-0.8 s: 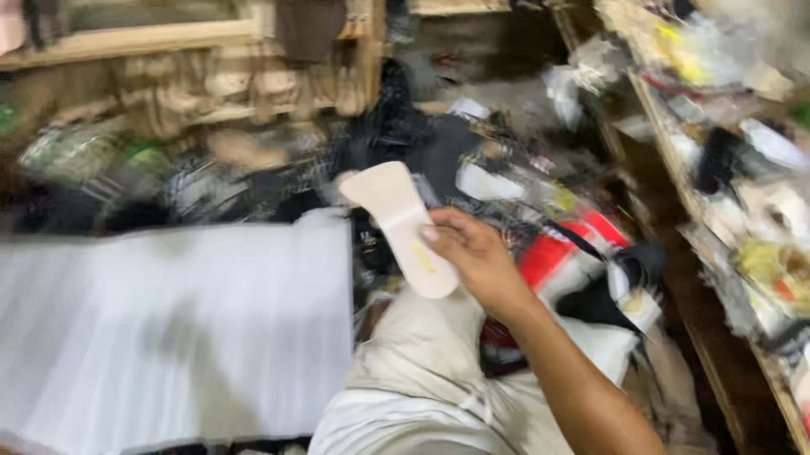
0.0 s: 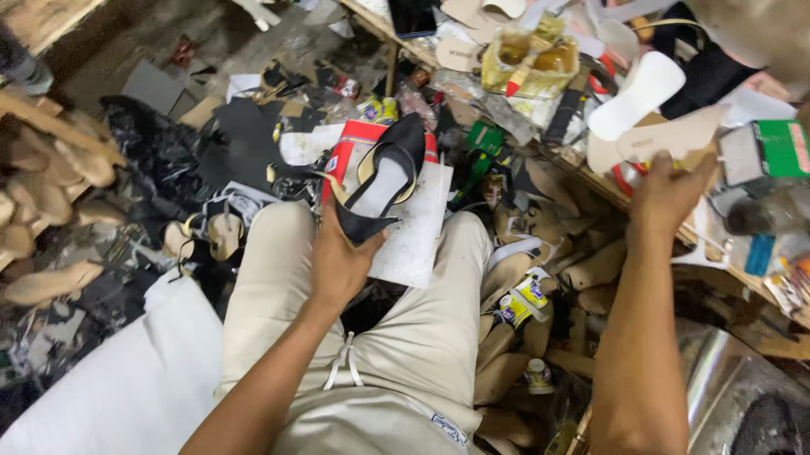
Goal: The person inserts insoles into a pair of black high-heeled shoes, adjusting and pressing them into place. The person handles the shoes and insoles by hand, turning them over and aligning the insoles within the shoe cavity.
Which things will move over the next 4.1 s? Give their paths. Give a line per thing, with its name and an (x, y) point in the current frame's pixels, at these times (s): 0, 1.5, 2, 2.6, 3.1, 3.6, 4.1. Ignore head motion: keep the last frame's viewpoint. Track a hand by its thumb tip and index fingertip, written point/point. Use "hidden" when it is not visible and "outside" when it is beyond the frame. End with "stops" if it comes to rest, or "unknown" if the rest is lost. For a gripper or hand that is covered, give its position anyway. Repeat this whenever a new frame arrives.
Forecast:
black slingback high-heeled shoe: (380, 183) (367, 227) (365, 235) (377, 237) (378, 233) (381, 221) (370, 224)
pale cream insole: hidden outside outside outside outside (526, 39) (389, 160)
left hand: (387, 234)/(338, 188) (368, 158)/(372, 147) (363, 169)/(373, 160) (379, 160)/(381, 154) (380, 153)/(381, 146) (391, 180)/(350, 115) (351, 157)/(354, 136)
right hand: (660, 152)/(688, 141) (388, 163)/(390, 156) (378, 206)/(387, 187) (632, 46)/(647, 23) outside (534, 15)/(535, 18) (443, 165)/(442, 148)

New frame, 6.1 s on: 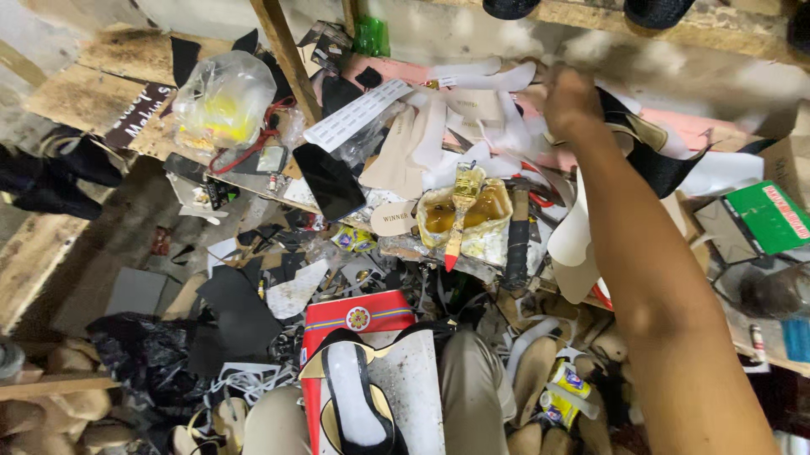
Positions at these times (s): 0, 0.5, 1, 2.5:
bunch of tan-orange insoles: hidden hidden (552, 84) (275, 293)
right hand: (541, 96)/(542, 82) (546, 110)/(543, 106) (564, 87)/(566, 77) (315, 283)/(287, 226)

